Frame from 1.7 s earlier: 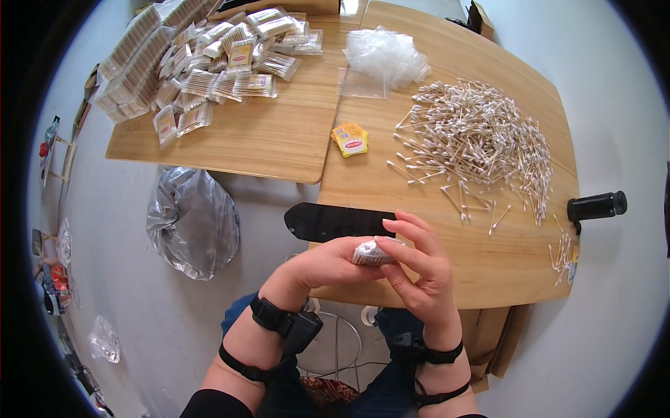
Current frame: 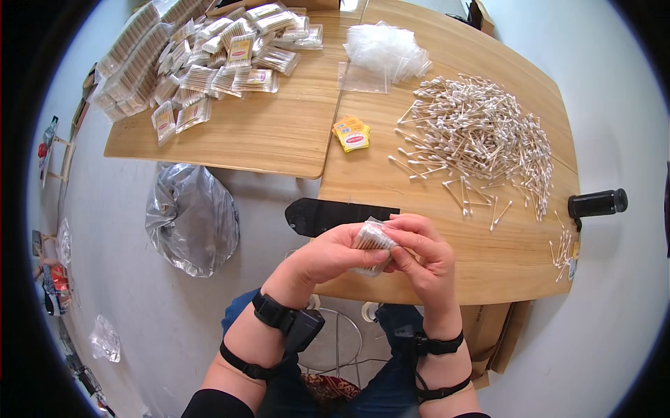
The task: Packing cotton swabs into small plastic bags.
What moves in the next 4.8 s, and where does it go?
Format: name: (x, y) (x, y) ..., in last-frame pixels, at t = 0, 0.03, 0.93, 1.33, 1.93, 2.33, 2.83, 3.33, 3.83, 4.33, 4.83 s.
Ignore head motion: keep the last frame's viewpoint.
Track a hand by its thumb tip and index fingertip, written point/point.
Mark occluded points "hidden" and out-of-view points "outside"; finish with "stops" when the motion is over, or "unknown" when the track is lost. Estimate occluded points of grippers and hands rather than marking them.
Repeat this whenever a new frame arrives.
small plastic bag of cotton swabs: (373, 247) (372, 246) (385, 237) (388, 235) (388, 240) (389, 239) (375, 233) (384, 237) (396, 248) (389, 250) (254, 120)
left hand: (385, 255)/(398, 242) (384, 254)/(397, 242) (381, 230)/(390, 225) (374, 227)/(376, 225) (387, 239)/(383, 237) (388, 241)/(386, 236) (386, 230)/(378, 225) (374, 226)/(371, 225) (392, 251)/(386, 245) (399, 254)/(394, 239) (233, 164)/(238, 145)
right hand: (391, 249)/(388, 232) (391, 249)/(387, 233) (402, 237)/(409, 235) (405, 236)/(414, 234) (395, 241)/(402, 241) (393, 240)/(403, 238) (386, 232)/(400, 238) (394, 232)/(398, 228) (392, 250)/(400, 248) (395, 251)/(409, 252) (404, 234)/(414, 241)

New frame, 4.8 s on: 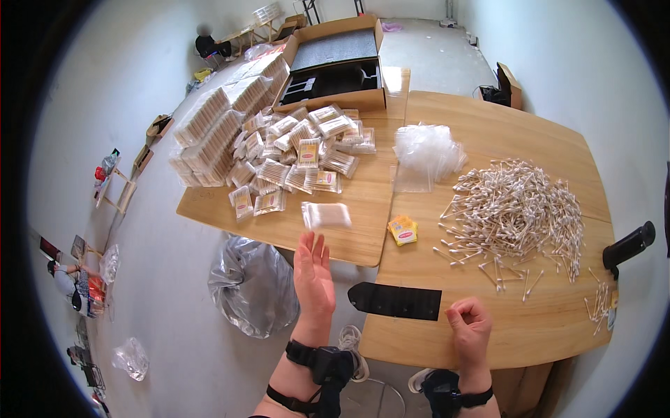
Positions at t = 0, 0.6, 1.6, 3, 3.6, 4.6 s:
small plastic bag of cotton swabs: (327, 215) (308, 205) stops
small clear plastic bag: (412, 180) (412, 180) (457, 298) (440, 336) (437, 357) (389, 325)
left hand: (309, 249)/(313, 234) (400, 246)/(399, 226) (448, 320)/(456, 289) (430, 307)/(431, 300) (418, 329)/(414, 323) (393, 310)/(406, 293)
right hand: (446, 309)/(455, 315) (439, 298)/(441, 294) (466, 284)/(465, 279) (438, 306)/(444, 314) (438, 326)/(430, 327) (428, 344)/(412, 328)

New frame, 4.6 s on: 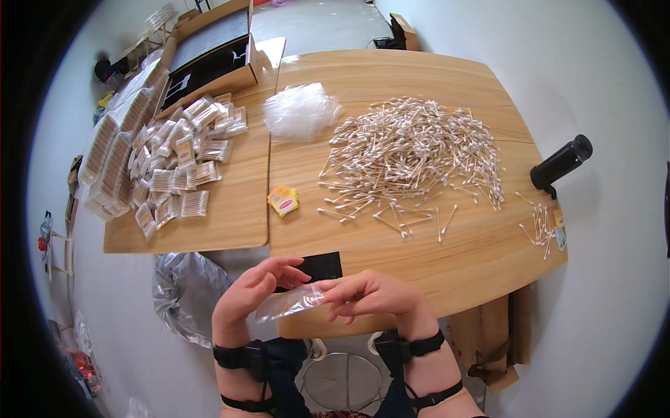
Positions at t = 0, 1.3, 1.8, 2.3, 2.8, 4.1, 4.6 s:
small clear plastic bag: (290, 302) (255, 277) (272, 274) stops
left hand: (288, 286)/(303, 264) (266, 282)/(270, 258) (298, 290)/(303, 246) (340, 289)/(324, 251) (338, 306)/(324, 271) (333, 270)/(322, 248) (333, 273)/(322, 249)
right hand: (342, 312)/(316, 299) (358, 249)/(349, 242) (364, 243)/(355, 237) (384, 239)/(379, 233) (374, 262)/(369, 251) (438, 261)/(454, 243) (442, 265)/(457, 247)

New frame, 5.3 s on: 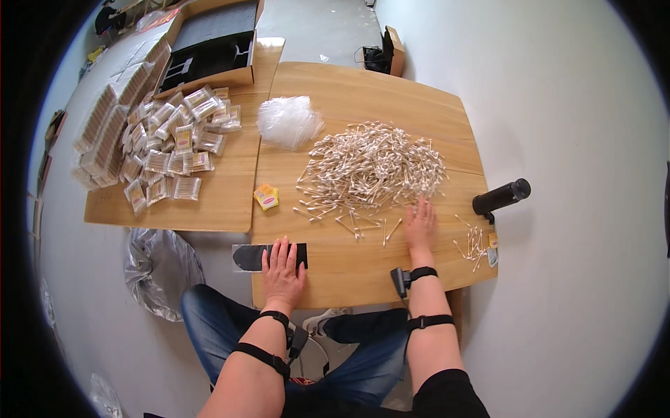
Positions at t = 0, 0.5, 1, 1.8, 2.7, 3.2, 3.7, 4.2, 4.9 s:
left hand: (301, 267)/(294, 244) (304, 262)/(297, 241) (308, 260)/(299, 239) (306, 263)/(304, 255) (310, 264)/(309, 246) (317, 272)/(313, 250) (318, 274)/(309, 251) (318, 274)/(309, 246) (319, 274)/(315, 248)
right hand: (408, 208)/(424, 195) (331, 236)/(348, 217) (328, 248)/(335, 242) (343, 249)/(348, 249) (334, 263)/(334, 257) (324, 259)/(326, 250) (327, 247)/(330, 244) (334, 257)/(335, 252) (336, 250)/(337, 247)

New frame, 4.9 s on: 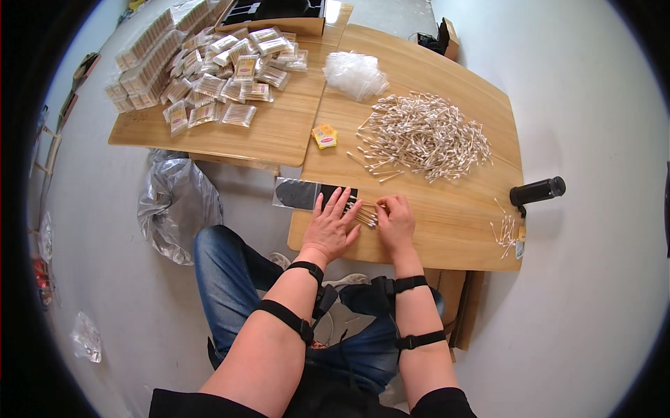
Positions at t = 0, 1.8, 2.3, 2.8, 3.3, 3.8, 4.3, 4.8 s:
right hand: (379, 206)/(381, 204) (393, 182)/(395, 176) (383, 180)/(384, 174) (379, 196)/(382, 195) (370, 201)/(372, 199) (365, 197)/(366, 194) (374, 194)/(376, 193) (363, 225)/(384, 198)

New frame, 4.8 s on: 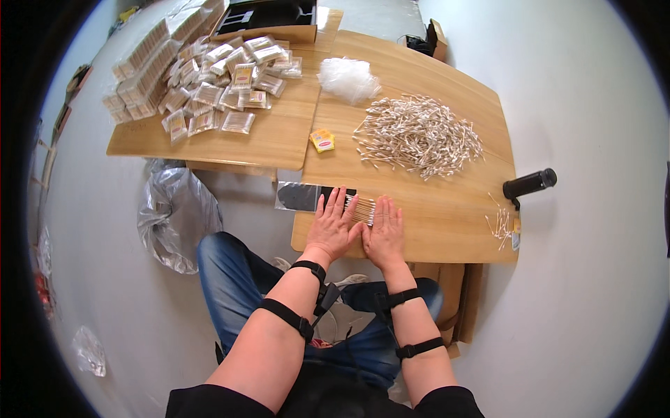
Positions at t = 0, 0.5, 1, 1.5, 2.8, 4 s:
bunch of cotton swabs: (362, 210) (358, 207) (352, 205) (333, 201) (312, 198) (307, 199)
left hand: (360, 225)/(356, 195) (356, 220)/(349, 193) (318, 203)/(308, 195) (312, 197)/(306, 196) (293, 179)/(286, 179) (354, 211)/(351, 193)
right hand: (363, 225)/(381, 198) (356, 218)/(367, 194) (356, 218)/(366, 194) (342, 211)/(348, 187) (311, 214)/(333, 185) (357, 205)/(363, 188)

